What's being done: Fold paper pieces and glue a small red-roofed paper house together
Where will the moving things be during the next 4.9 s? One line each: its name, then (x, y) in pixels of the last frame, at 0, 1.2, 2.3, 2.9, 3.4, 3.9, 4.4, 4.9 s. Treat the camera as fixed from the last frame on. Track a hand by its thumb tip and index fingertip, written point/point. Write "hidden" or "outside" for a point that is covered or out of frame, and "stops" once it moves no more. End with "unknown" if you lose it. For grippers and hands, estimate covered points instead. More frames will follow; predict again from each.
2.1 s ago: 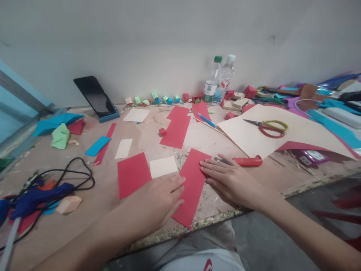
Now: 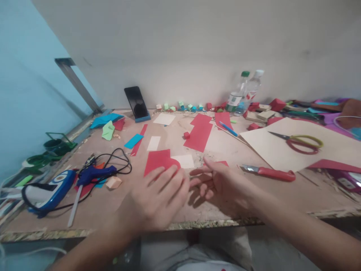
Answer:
red paper piece for folding: (171, 166) (190, 158) (189, 168) (188, 170) (192, 164) stops
left hand: (175, 192)/(186, 179) (180, 168)/(183, 161) (182, 160)/(183, 159) (179, 160)/(183, 162) (182, 160)/(184, 160) (183, 162)/(187, 165) stops
right hand: (199, 161)/(191, 175) (195, 154)/(192, 140) (189, 160)/(184, 153) (189, 158)/(186, 150) (189, 161)/(187, 148) (188, 160)/(187, 152) stops

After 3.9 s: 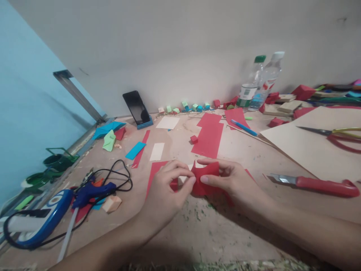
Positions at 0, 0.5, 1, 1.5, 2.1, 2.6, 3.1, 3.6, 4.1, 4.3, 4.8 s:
red paper piece for folding: (203, 179) (202, 179) (203, 179) (202, 175) (203, 176) (199, 174) (200, 174) (198, 175) (192, 166) (194, 169) (197, 172)
left hand: (192, 177)/(197, 182) (192, 177)/(196, 180) (193, 178)/(194, 182) (192, 178)/(192, 185) (191, 174)/(196, 178) (199, 191)/(193, 164) (193, 190)/(194, 176) (202, 190)/(191, 179) (188, 167)/(188, 164) (190, 168)/(189, 158) (192, 169)/(191, 183)
right hand: (197, 177)/(196, 163) (197, 176)/(195, 162) (196, 176)/(196, 166) (200, 172)/(199, 167) (199, 172)/(197, 169) (201, 167)/(198, 164) (202, 166)/(198, 167) (201, 168)/(197, 167) (202, 164)/(195, 161) (200, 166)/(196, 167) (202, 161)/(199, 172)

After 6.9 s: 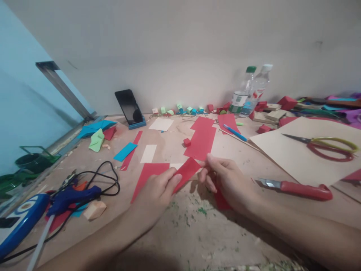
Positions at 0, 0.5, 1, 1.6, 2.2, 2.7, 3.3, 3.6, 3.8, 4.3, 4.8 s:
red paper piece for folding: (185, 173) (191, 199) (174, 186) (186, 172) (185, 171) (185, 173) (187, 190) (189, 174) (189, 173) (186, 171) (187, 178)
left hand: (182, 173)/(177, 188) (194, 187)/(185, 198) (170, 157)/(167, 166) (176, 160)/(173, 165) (180, 164)/(176, 175) (179, 165)/(175, 176) (184, 181)/(180, 196) (175, 165)/(166, 182) (177, 167)/(172, 176) (185, 179)/(187, 161) (183, 171)/(189, 168)
right hand: (203, 154)/(199, 180) (192, 176)/(207, 196) (185, 199)/(205, 216) (191, 172)/(195, 181) (190, 172)/(198, 185) (193, 165)/(198, 184) (191, 180)/(205, 199) (196, 165)/(209, 183) (195, 162)/(200, 179) (194, 172)/(190, 164) (195, 177)/(195, 176)

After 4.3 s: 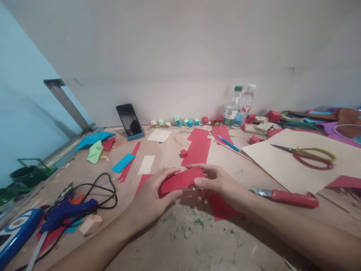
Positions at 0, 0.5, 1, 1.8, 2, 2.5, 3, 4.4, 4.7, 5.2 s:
red paper piece for folding: (182, 181) (183, 188) (191, 173) (186, 176) (184, 174) (184, 176) (184, 177) (183, 173) (179, 171) (184, 181)
left hand: (181, 189)/(183, 172) (179, 181)/(185, 178) (179, 191)/(168, 167) (180, 185)/(180, 185) (176, 181)/(177, 185) (175, 179)/(162, 168) (179, 180)/(179, 193) (180, 178)/(169, 159) (178, 176)/(169, 163) (180, 178)/(177, 182)
right hand: (190, 181)/(186, 174) (190, 186)/(190, 186) (192, 171)/(195, 180) (189, 176)/(188, 184) (190, 176)/(184, 179) (186, 183)/(182, 185) (184, 186)/(185, 190) (191, 175)/(192, 195) (199, 162)/(199, 174) (188, 177)/(188, 181)

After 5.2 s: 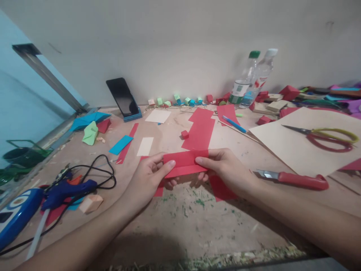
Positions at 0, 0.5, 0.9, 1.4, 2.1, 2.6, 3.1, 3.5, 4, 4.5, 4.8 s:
red paper piece for folding: (186, 163) (184, 167) (185, 167) (185, 171) (186, 173) (184, 169) (184, 169) (187, 169) (187, 165) (185, 155) (183, 154)
left hand: (181, 161)/(178, 164) (176, 157)/(176, 161) (180, 162)/(178, 157) (182, 165)/(181, 164) (181, 165)/(181, 170) (175, 161)/(178, 166) (180, 169)/(178, 161) (180, 175)/(184, 172) (180, 171)/(182, 170) (176, 164)/(175, 162) (174, 161)/(172, 159)
right hand: (190, 159)/(190, 163) (193, 162)/(189, 159) (191, 159)/(186, 164) (187, 165)/(187, 169) (188, 165)/(190, 176) (191, 162)/(194, 175) (192, 160)/(192, 169) (191, 161)/(191, 167) (192, 163)/(189, 155) (199, 153)/(203, 146) (194, 160)/(194, 156)

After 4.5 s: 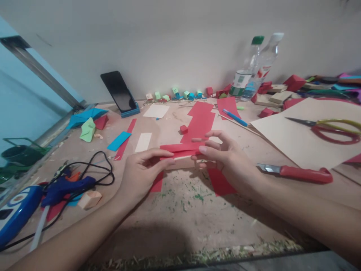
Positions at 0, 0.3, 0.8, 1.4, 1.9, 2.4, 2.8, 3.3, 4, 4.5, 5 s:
red paper piece for folding: (183, 150) (181, 149) (181, 151) (183, 153) (181, 155) (186, 161) (183, 159) (183, 164) (184, 164) (181, 168) (183, 171)
left hand: (174, 159)/(173, 157) (172, 156)/(170, 154) (171, 155)/(169, 158) (171, 155)/(163, 143) (178, 159)/(178, 161) (182, 166)/(183, 170) (181, 164)/(180, 174) (179, 159)/(180, 166) (179, 159)/(179, 162) (179, 160)/(178, 173) (181, 168)/(185, 171)
right hand: (198, 148)/(202, 140) (192, 155)/(192, 151) (191, 156)/(193, 159) (191, 157)/(196, 148) (189, 160)/(192, 153) (186, 167)/(183, 171) (184, 167)/(182, 169) (188, 160)/(185, 172) (192, 163)/(186, 159) (186, 166)/(182, 165) (180, 171)/(184, 175)

